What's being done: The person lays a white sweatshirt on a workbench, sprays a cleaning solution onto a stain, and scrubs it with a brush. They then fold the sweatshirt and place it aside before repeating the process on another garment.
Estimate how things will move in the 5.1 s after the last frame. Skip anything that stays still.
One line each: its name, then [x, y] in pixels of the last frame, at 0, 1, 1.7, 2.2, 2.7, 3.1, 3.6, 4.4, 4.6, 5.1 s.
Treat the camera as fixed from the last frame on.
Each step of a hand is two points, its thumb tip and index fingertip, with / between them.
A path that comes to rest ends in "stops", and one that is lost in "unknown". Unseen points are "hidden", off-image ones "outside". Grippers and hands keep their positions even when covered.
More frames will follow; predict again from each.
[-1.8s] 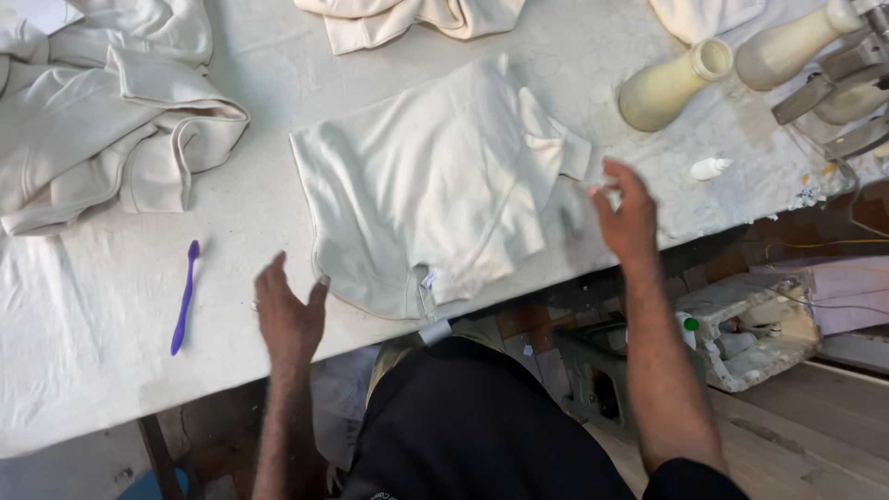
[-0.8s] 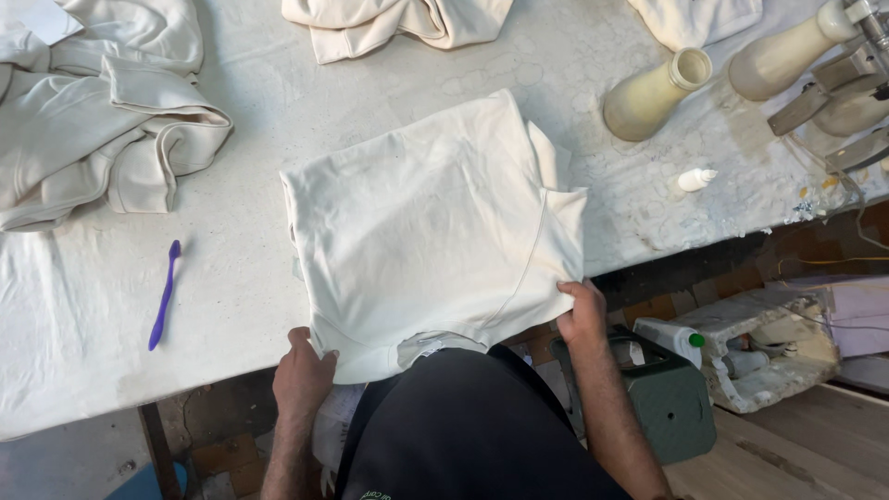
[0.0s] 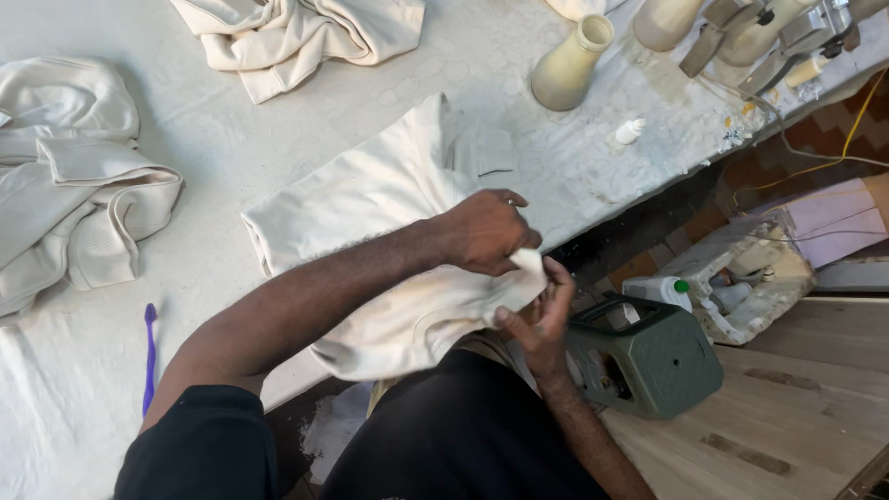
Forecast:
white sweatshirt with hang tag: [382, 215] [509, 415] [385, 182] [405, 177] [402, 175] [407, 173] [402, 175] [413, 199] [414, 200] [397, 203]
metal spray gun with plastic tank: [702, 28] [702, 28] [702, 28] [702, 28] [702, 28] [702, 28] [702, 28] [702, 28] [702, 28] [721, 3]
left hand: [518, 262]/[512, 250] [189, 435]/[169, 408] [361, 294]/[343, 299] [334, 307]/[307, 326] [162, 286]/[102, 298] [399, 310]/[369, 316] [390, 327]/[358, 325] [391, 364]/[371, 374] [375, 388]/[367, 391] [358, 305]/[348, 317]
right hand: [498, 309]/[529, 267] [778, 288]/[750, 278] [514, 204]/[529, 185] [557, 185]/[551, 186] [521, 154]/[531, 168] [505, 142]/[507, 148] unknown

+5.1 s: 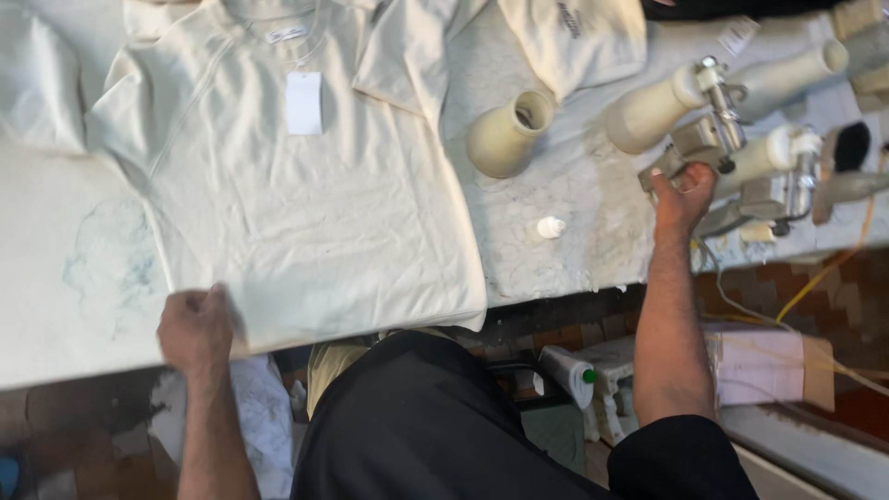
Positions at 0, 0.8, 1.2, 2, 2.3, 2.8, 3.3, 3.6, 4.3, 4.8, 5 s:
white sweatshirt with hang tag: [313, 194] [327, 190] [343, 198] [342, 210] [343, 211] [341, 208] [340, 208] [337, 210] [330, 211] [323, 208] [323, 208]
metal spray gun with plastic tank: [688, 122] [560, 337] [151, 398] [158, 368] [123, 380] [87, 412] [223, 388] [217, 388] [201, 394] [277, 384] [266, 386]
left hand: [218, 291]/[203, 299] [240, 275]/[231, 285] [266, 250]/[254, 257] [250, 260]/[250, 266] [249, 260]/[251, 267] [249, 260]/[251, 265] [248, 261]/[251, 265] [246, 263]/[249, 268] [237, 265]/[241, 270] [229, 268]/[235, 272] [228, 268]/[234, 273]
right hand: [657, 166]/[697, 151] [605, 356]/[624, 334] [408, 397]/[438, 377] [404, 403]/[431, 380] [401, 404]/[429, 380] [402, 406]/[430, 379] [415, 408]/[441, 389] [416, 403]/[443, 388] [421, 396]/[451, 382] [431, 402]/[460, 390] [433, 402]/[462, 387]

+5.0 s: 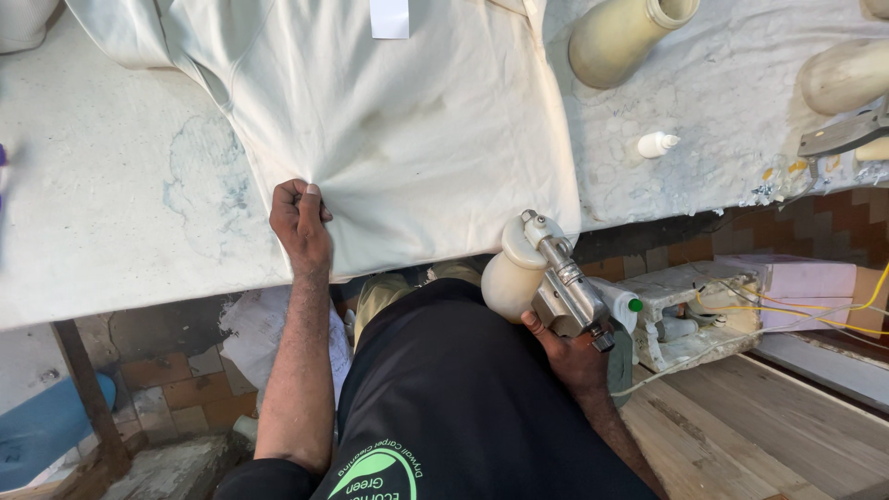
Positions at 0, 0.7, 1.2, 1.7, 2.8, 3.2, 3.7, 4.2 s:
metal spray gun with plastic tank: [549, 275] [489, 276] [473, 276] [475, 275] [450, 293] [496, 291] [752, 222] [780, 93]
left hand: [309, 188]/[314, 193] [281, 159]/[268, 165] [261, 164]/[265, 171] [261, 167]/[264, 172] [262, 167]/[262, 171] [227, 175]/[239, 179] [302, 247]/[283, 251] [287, 270]/[269, 278]
right hand: [523, 324]/[547, 310] [495, 318]/[515, 295] [483, 321]/[500, 290] [481, 319]/[500, 291] [465, 336]/[480, 296] [499, 326]/[516, 301] [710, 252]/[784, 232] [728, 110]/[753, 104]

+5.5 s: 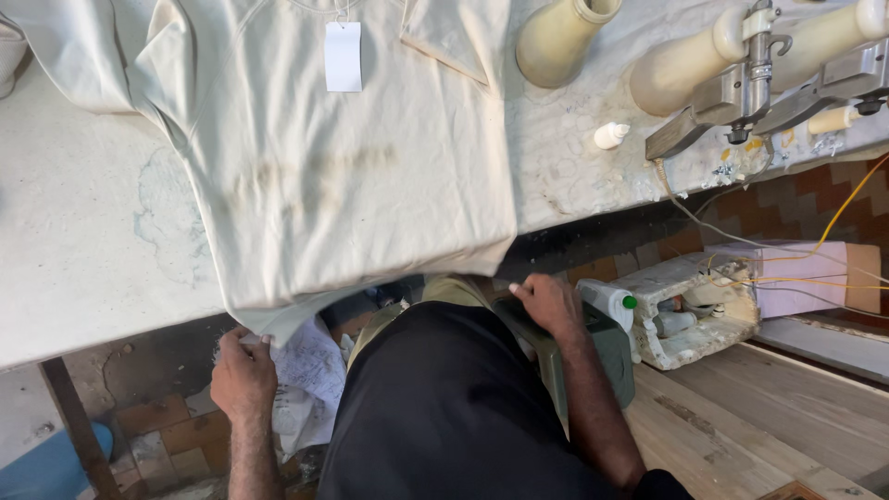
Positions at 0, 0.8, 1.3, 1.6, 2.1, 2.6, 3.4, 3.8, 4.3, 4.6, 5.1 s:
white sweatshirt with hang tag: [354, 160] [321, 192] [352, 167] [361, 168] [330, 155] [322, 161] [343, 187] [344, 176] [294, 172] [295, 170] [336, 180]
small white sticker: hidden hidden hidden hidden hidden hidden [408, 118] [409, 105] [411, 102] [411, 104] [521, 201]
left hand: [266, 336]/[241, 333] [187, 333]/[169, 350] [266, 100]/[207, 58] [305, 68]/[271, 44] [217, 47]/[193, 58] [178, 50]/[159, 61] [370, 93]/[355, 51] [373, 82]/[357, 42] [399, 64]/[363, 35] [394, 60]/[365, 40] [346, 74]/[334, 58]
right hand: [513, 284]/[526, 296] [464, 180]/[473, 160] [470, 90]/[488, 63] [470, 47]/[504, 24] outside outside [402, 119]/[408, 108] [399, 109]/[407, 97] [403, 112]/[412, 100] [403, 113]/[412, 104] [522, 207]/[522, 206]

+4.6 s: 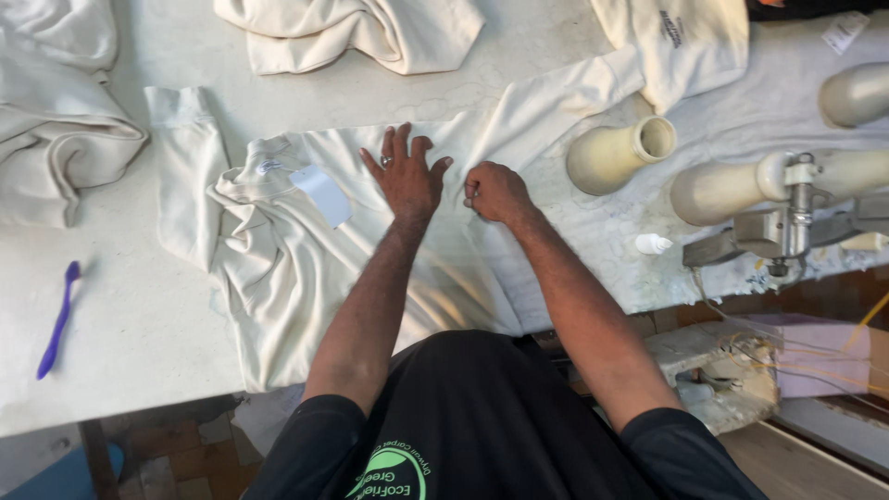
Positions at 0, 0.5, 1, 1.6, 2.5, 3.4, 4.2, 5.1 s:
white sweatshirt with hang tag: [354, 250] [390, 259] [363, 247] [372, 246] [404, 250] [423, 364] [560, 216] [538, 239]
small white sticker: [468, 200] [560, 291] [601, 296] [592, 300] [592, 300] [592, 300] hidden hidden
left hand: [454, 157]/[430, 139] [409, 166]/[401, 153] [257, 207]/[257, 210] [344, 184]/[297, 173] [385, 229]/[377, 224] [407, 348]/[417, 325] [594, 109]/[576, 120] [538, 145]/[518, 150]
right hand: [457, 202]/[467, 196] [560, 294]/[560, 293] [585, 300]/[604, 292] [592, 258]/[604, 254] [608, 156]/[673, 129] [507, 485]/[454, 421] [651, 148]/[633, 133] [575, 134]/[577, 122]

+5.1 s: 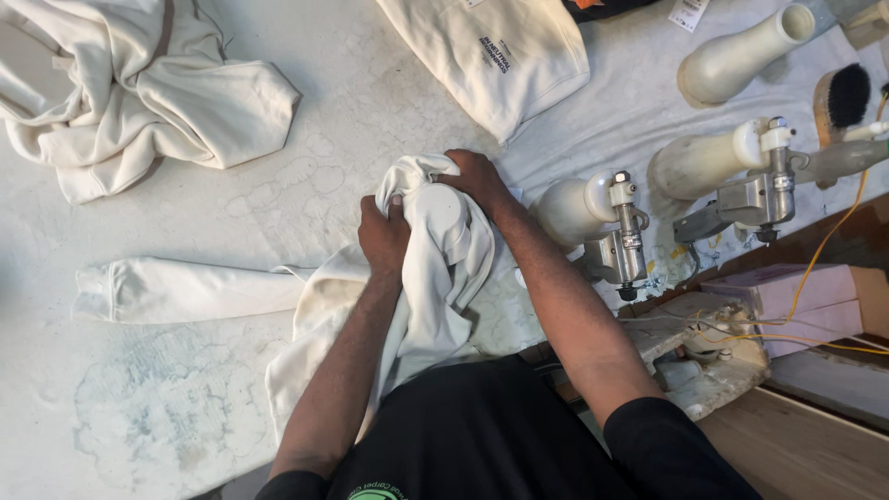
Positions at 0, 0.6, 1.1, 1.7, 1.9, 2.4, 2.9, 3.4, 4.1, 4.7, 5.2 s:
white sweatshirt with hang tag: [424, 285] [376, 304] [420, 305] [421, 305] [422, 305] [424, 309] [416, 302] [415, 309] [365, 321] stops
open cream plastic bottle: hidden [436, 213] [437, 206] [432, 200] [432, 197] [436, 206] [412, 201] [420, 203] [466, 241] [470, 246] [472, 248]
small cream squeeze bottle: hidden hidden hidden hidden hidden hidden [767, 221] [700, 302] [504, 297] stops
left hand: [399, 193]/[385, 200] [458, 251]/[391, 197] [461, 228]/[430, 177] [460, 226]/[418, 179] [458, 226]/[417, 177] [462, 236]/[399, 167] [441, 213]/[398, 178] [452, 222]/[410, 181] [484, 248]/[454, 210] stops
right hand: [427, 176]/[431, 162] [489, 198]/[487, 175] [508, 240]/[501, 212] [512, 279]/[525, 263] [512, 278]/[523, 264] [554, 321]/[567, 306] [752, 210]/[788, 198] [691, 310]/[712, 279] [482, 281]/[496, 254] stops

